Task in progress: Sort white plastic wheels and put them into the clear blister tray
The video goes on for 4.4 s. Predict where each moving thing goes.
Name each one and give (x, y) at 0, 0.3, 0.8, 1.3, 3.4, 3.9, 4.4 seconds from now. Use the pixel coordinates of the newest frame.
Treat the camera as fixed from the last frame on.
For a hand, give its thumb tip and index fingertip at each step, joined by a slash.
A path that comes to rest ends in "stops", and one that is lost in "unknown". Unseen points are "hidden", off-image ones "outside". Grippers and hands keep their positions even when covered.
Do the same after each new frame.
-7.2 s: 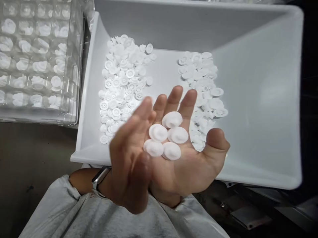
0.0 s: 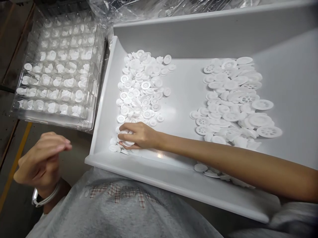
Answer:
handful of white plastic wheels: (126, 138) (126, 135) (127, 157) (118, 150) (122, 145) (122, 142) (125, 142)
white plastic spoked wheel: hidden hidden hidden hidden (128, 132) (138, 129) (139, 124)
right hand: (120, 144)/(117, 136) (118, 139)/(116, 130) (111, 155)/(111, 145) (111, 164)/(104, 144) unknown

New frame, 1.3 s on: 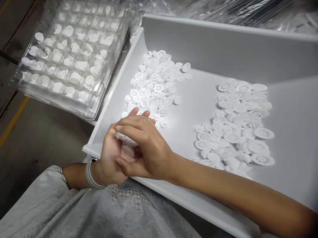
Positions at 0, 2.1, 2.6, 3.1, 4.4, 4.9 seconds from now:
handful of white plastic wheels: (127, 144) (130, 139) (130, 137) (132, 137) (137, 141) (140, 143)
white plastic spoked wheel: hidden (138, 128) (149, 127) (151, 123) hidden hidden
left hand: (126, 124)/(138, 112) (128, 125)/(151, 109) (126, 123)/(147, 107) (128, 123)/(144, 107) (133, 127)/(145, 112) (138, 130)/(148, 112)

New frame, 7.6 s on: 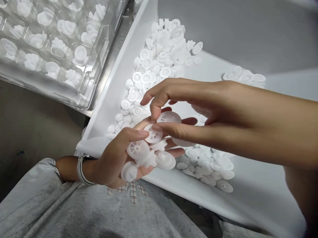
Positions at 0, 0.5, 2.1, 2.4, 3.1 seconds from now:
handful of white plastic wheels: (153, 145) (152, 141) (150, 140) (150, 140) (152, 136)
left hand: (154, 128)/(187, 107) (147, 118)/(174, 102) (147, 116)/(172, 104) (147, 117)/(172, 100) (139, 117)/(164, 103)
right hand: (159, 121)/(149, 121) (178, 133)/(168, 124) (183, 156)/(168, 161) (180, 160)/(169, 156) (175, 140)/(177, 144)

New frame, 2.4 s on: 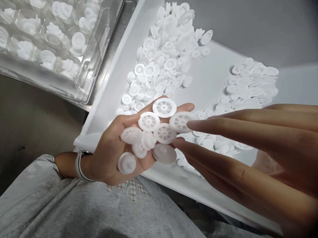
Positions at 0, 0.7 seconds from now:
left hand: (150, 110)/(178, 92) (141, 110)/(169, 95)
right hand: (185, 157)/(174, 153) (181, 136)/(183, 139)

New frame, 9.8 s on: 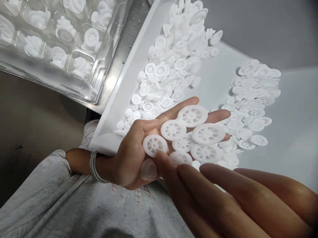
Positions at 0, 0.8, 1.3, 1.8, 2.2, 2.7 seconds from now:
handful of white plastic wheels: (183, 139) (179, 138) (179, 137) (179, 136) (176, 135) (175, 135)
left hand: (167, 120)/(207, 98) (158, 127)/(198, 101) (159, 122)/(195, 98) (164, 123)/(204, 98) (159, 121)/(193, 97) (156, 116)/(186, 94)

